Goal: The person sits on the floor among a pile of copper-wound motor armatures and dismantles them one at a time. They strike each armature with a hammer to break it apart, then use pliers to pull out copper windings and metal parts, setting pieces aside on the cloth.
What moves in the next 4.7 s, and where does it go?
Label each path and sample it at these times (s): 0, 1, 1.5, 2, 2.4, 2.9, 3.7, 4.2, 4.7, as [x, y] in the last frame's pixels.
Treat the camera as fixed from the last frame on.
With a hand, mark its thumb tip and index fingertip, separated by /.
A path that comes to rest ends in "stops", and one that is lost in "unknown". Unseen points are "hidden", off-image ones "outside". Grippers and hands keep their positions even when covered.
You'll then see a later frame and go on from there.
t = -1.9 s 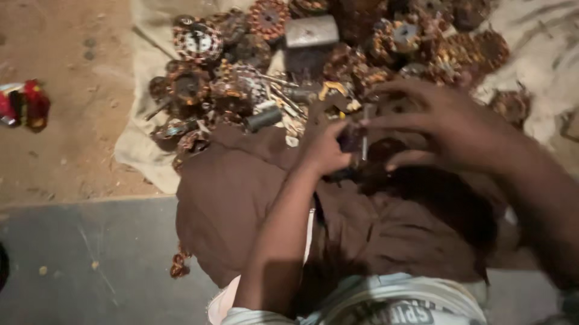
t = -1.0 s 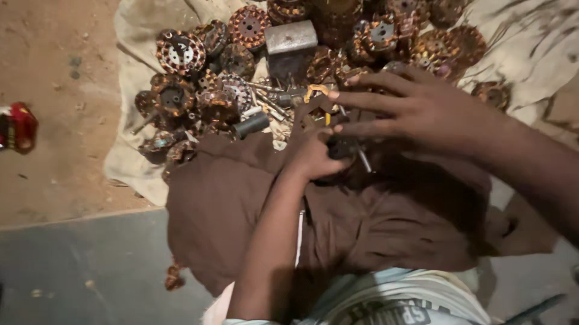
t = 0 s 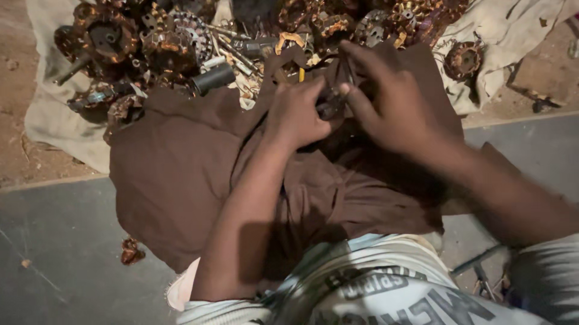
metal bearing puller with T-handle: [332, 102] [346, 104] [352, 94] [349, 89] [347, 90] [347, 82] [343, 81] [348, 100] [347, 88]
left hand: [335, 113]/[322, 90] [350, 127]/[335, 85] [353, 119]/[332, 81] [359, 114]/[335, 72] [355, 116]/[340, 73] [352, 107]/[336, 74] [340, 107]/[331, 62] [330, 122]/[340, 80] [335, 116]/[333, 73]
right hand: [352, 96]/[354, 52] [375, 90]/[356, 61] [401, 77]/outside [421, 52]/outside [394, 85]/[362, 69] [382, 85]/[365, 20] [387, 106]/[369, 47] [383, 41]/[391, 27] [399, 80]/[405, 44]

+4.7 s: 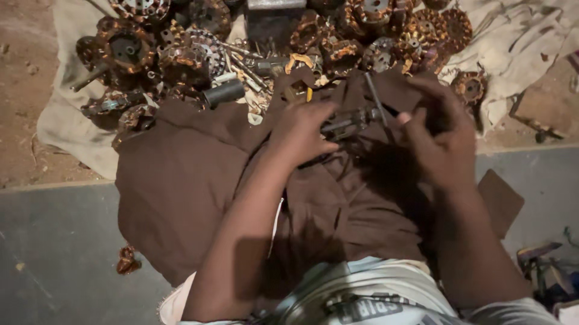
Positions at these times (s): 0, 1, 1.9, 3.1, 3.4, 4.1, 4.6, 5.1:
metal bearing puller with T-handle: [348, 123] [366, 106] [327, 132] [330, 131] [301, 147] [307, 172] [328, 138] [335, 115]
left hand: [335, 147]/[336, 108] [367, 138]/[345, 102] [330, 71]/[342, 94] [295, 56]/[323, 63] [323, 95]/[309, 53] [305, 88]/[312, 53] [331, 135]/[318, 34] [255, 39]/outside
right hand: [400, 121]/[407, 89] [398, 110]/[414, 59] [350, 136]/[303, 136] [344, 116]/[304, 127] [294, 113]/[270, 132] [320, 157]/[286, 174] [328, 121]/[294, 137] [348, 94]/[303, 96]

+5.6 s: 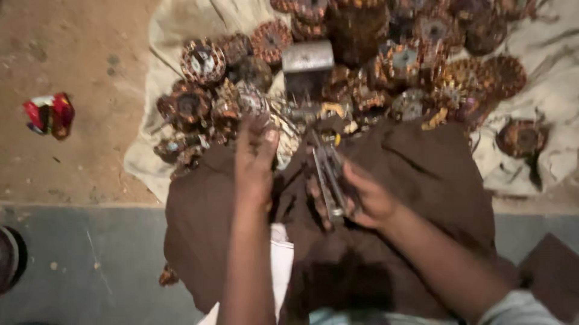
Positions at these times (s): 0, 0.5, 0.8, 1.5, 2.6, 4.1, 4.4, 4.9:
metal bearing puller with T-handle: [327, 179] [317, 178] [251, 146] [265, 143] [393, 121] [373, 128] [399, 109] [375, 135]
copper-wound motor armature: [320, 180] [320, 180] [320, 180] [320, 180] [332, 189] [326, 173] [286, 154] [326, 178]
left hand: [278, 128]/[265, 106] [299, 134]/[316, 140] [199, 132]/[229, 117] [230, 124]/[243, 121] [334, 188]/[337, 176] [338, 188]/[333, 144] [258, 140]/[281, 131] [312, 151]/[323, 150]
right hand: [349, 165]/[316, 163] [335, 160]/[305, 166] [307, 181]/[303, 187] outside [382, 116]/[380, 113] [371, 114]/[367, 118] [402, 113]/[386, 100] [375, 142]/[361, 129]

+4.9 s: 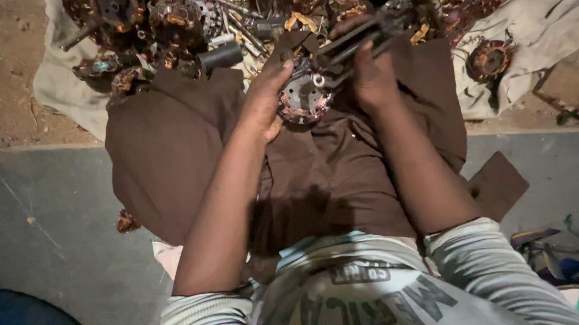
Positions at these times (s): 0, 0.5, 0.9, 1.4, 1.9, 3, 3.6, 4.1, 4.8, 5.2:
metal bearing puller with T-handle: [362, 41] [401, 12] [385, 1] outside stops
copper-wound motor armature: [304, 95] [251, 57] [179, 89] [106, 85] [106, 28] [250, 29] outside outside outside outside
wooden-handled hammer: [301, 85] [301, 85] [301, 85] [301, 85] [301, 85] [301, 85] [301, 85] [301, 85] [301, 85] [309, 73]
left hand: [287, 62]/[299, 63] [202, 42]/[233, 33] [150, 51]/[183, 65] [96, 78]/[103, 55] [109, 43]/[145, 10] outside/[222, 5] outside outside outside outside
right hand: [367, 44]/[347, 32] [391, 3]/[393, 5] [372, 15]/outside [306, 50]/[312, 22] [229, 66]/[213, 43] [269, 49]/[274, 5] outside outside [284, 20]/[299, 13] [282, 61]/[296, 9]

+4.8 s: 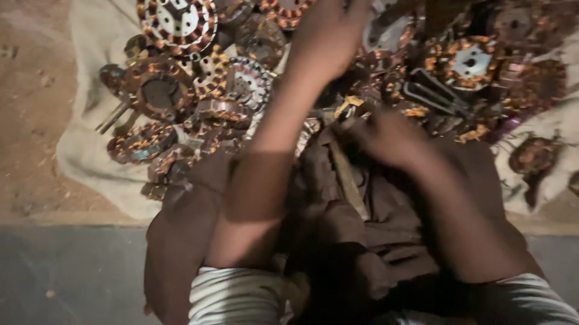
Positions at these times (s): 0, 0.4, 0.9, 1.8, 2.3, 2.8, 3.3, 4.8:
copper-wound motor armature: [389, 23] [377, 29] [377, 29] [385, 26] [385, 28] [385, 27] [375, 32] [383, 32]
wooden-handled hammer: [346, 176] [357, 162] [529, 166] [509, 207] [502, 219] outside outside outside
right hand: [346, 123]/[359, 108] [329, 144]/[352, 94] [496, 145]/[556, 51] unknown

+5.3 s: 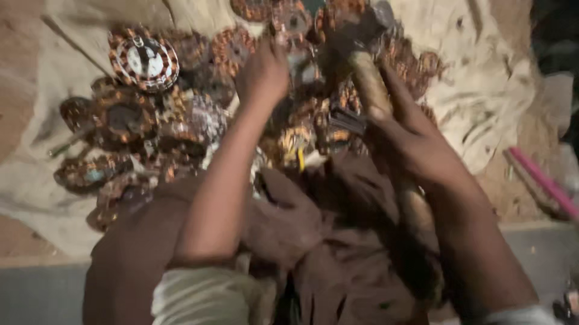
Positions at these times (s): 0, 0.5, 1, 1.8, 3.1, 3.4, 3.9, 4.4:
copper-wound motor armature: [300, 72] [303, 73] [300, 69] [313, 157] [253, 152] [254, 152] [248, 153] [245, 149]
wooden-handled hammer: [380, 113] [536, 149] [365, 159] hidden [309, 186] [309, 186] [309, 186] hidden
yellow-handled pliers: [299, 153] [299, 153] [299, 153] [299, 153] [299, 153] [296, 151] [345, 140] [311, 176]
left hand: [278, 43]/[270, 40] [275, 42]/[269, 44] [292, 47]/[272, 49] [307, 178]/[292, 149] [236, 159]/[239, 138] [228, 146]/[241, 128] [235, 144]/[221, 124] [232, 142]/[221, 123]
right hand: [372, 111]/[379, 68] [575, 68]/outside [359, 153]/[375, 131] [339, 188]/[350, 166] [288, 162]/[302, 151] [291, 163]/[298, 156] [352, 152]/[346, 150] [324, 190]/[301, 175]

